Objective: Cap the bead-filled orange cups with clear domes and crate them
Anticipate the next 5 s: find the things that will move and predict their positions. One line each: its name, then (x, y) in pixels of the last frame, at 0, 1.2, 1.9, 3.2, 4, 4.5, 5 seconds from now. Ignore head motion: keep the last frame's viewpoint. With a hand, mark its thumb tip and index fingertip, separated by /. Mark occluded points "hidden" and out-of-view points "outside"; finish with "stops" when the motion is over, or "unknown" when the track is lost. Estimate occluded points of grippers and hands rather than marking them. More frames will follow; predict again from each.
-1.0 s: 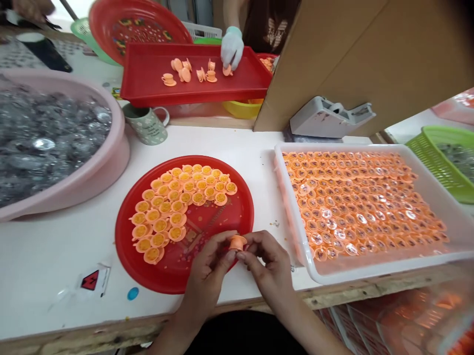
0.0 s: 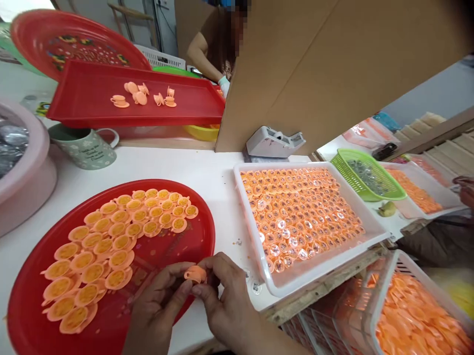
orange bead-filled cup: (196, 275) (259, 208) hidden hidden hidden hidden hidden
orange bead-filled cup: (179, 225) (179, 225) (179, 225) (180, 228) (176, 289) (176, 299) (185, 307)
clear plastic dome: hidden (245, 275) hidden hidden (210, 311) (179, 302) (177, 316)
left hand: (194, 278)/(192, 266) (205, 283)/(204, 280) (218, 326)/(231, 334) (178, 235)/(179, 229) (178, 300)/(173, 285) (179, 312)/(180, 291) (186, 317)/(191, 298)
right hand: (199, 282)/(195, 274) (262, 210)/(257, 209) (240, 259)/(230, 259) (251, 293)/(235, 287) (208, 304)/(214, 296) (189, 292)/(194, 291) (190, 301)/(183, 310)

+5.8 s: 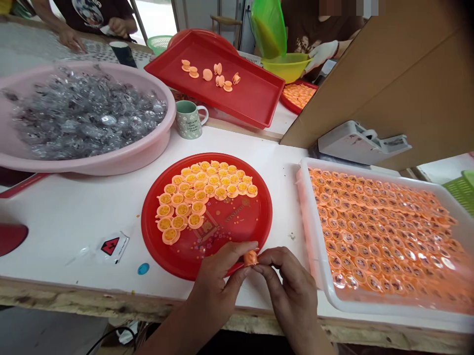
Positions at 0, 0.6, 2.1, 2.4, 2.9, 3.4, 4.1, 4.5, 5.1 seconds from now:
orange bead-filled cup: (250, 258) (248, 255) (370, 204) hidden hidden hidden hidden hidden hidden
orange bead-filled cup: (252, 190) (252, 190) (259, 193) (254, 232) (242, 244) (244, 250) (251, 248) (258, 255) (255, 237)
clear plastic dome: (250, 256) (248, 253) (376, 203) hidden hidden hidden hidden hidden hidden
clear plastic dome: hidden hidden (300, 280) (292, 275) (278, 267) (260, 258) (252, 247) (258, 253) (256, 235)
left hand: (252, 266)/(258, 247) (248, 265)/(254, 247) (255, 196)/(258, 201) (253, 232)/(254, 238) (245, 251)/(247, 243) (251, 261)/(253, 243) (253, 257)/(261, 248) (258, 260)/(267, 249) (258, 242)/(252, 228)
right hand: (262, 263)/(258, 266) (259, 262)/(255, 253) (368, 204)/(368, 207) (301, 299)/(284, 297) (285, 277)/(275, 272) (264, 258)/(268, 257) (259, 251)/(261, 253) (270, 260)/(265, 264) (265, 245)/(260, 238)

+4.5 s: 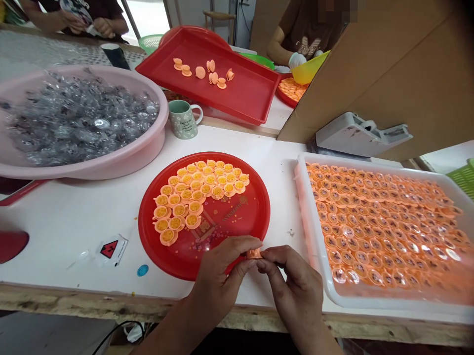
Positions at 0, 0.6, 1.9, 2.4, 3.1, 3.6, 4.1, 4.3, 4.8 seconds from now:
orange bead-filled cup: (254, 253) (259, 234) hidden hidden hidden hidden hidden hidden hidden
clear plastic dome: (254, 251) (252, 233) hidden hidden hidden hidden hidden hidden hidden
handful of clear plastic domes: hidden hidden hidden hidden hidden (115, 126) (190, 198) (236, 243) (237, 254)
left hand: (252, 259)/(262, 247) (253, 240)/(247, 227) (221, 240)/(223, 240) (197, 248)/(200, 246) (86, 146)/(91, 138) (133, 126)/(130, 131) unknown
right hand: (266, 258)/(260, 262) (261, 243)/(255, 236) (308, 255)/(304, 256) (241, 293)/(230, 300) unknown

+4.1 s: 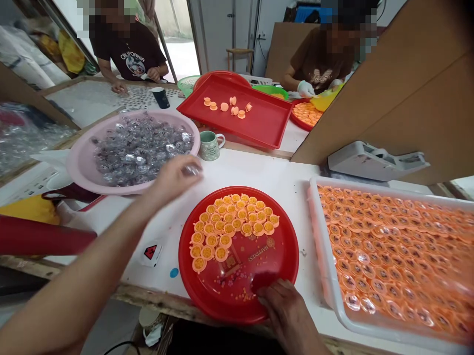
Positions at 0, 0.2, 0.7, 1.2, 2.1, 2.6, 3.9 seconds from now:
orange bead-filled cup: (221, 253) hidden hidden hidden (244, 260) (261, 261) (263, 257)
handful of clear plastic domes: (221, 218) (254, 255) (261, 258) stops
clear plastic dome: hidden hidden hidden hidden (266, 265) (264, 259) (263, 255)
right hand: (265, 295)/(255, 299) (270, 298)/(263, 309) (283, 271)/(276, 271) (252, 263)/(242, 259) (266, 261)/(268, 265) (266, 257)/(268, 262) (268, 265)/(266, 256)

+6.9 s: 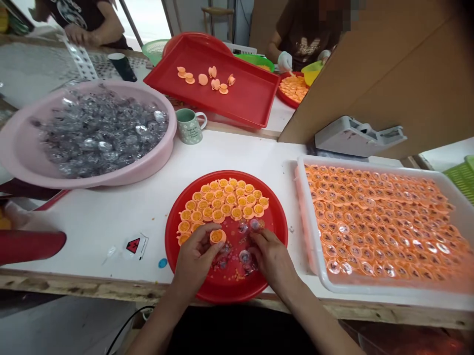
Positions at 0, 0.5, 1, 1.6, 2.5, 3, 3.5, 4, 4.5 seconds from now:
orange bead-filled cup: (218, 237) (225, 243) (225, 241) (226, 243) (224, 241) (234, 245) (240, 247) (243, 246) (240, 243)
clear plastic dome: hidden (256, 245) (261, 245) (259, 249) (252, 237) (247, 241) (243, 245) (244, 245) (241, 241)
left hand: (222, 238)/(221, 228) (232, 246)/(233, 235) (232, 246)/(235, 235) (232, 248)/(234, 236) (231, 248)/(232, 233) (241, 250)/(246, 239) (239, 253)/(247, 237) (239, 253)/(250, 234) (240, 250)/(246, 234)
right hand: (255, 246)/(245, 239) (255, 249)/(255, 245) (256, 253)/(258, 242) (255, 253)/(259, 258) (250, 239)/(254, 247) (247, 242)/(251, 238) (245, 248)/(249, 248) (247, 246)/(249, 247) (251, 249)/(250, 247)

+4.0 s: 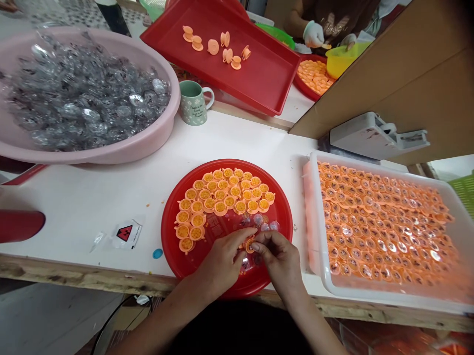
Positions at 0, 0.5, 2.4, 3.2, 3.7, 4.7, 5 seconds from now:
orange bead-filled cup: (196, 233) (196, 233) (223, 239) (237, 239) (247, 240) (255, 237) (259, 240)
left hand: (244, 250)/(258, 232) (248, 248)/(256, 232) (229, 238)/(220, 238) (245, 231)/(246, 228) (250, 228)/(255, 226) (254, 242)/(253, 223) (259, 247)/(261, 234)

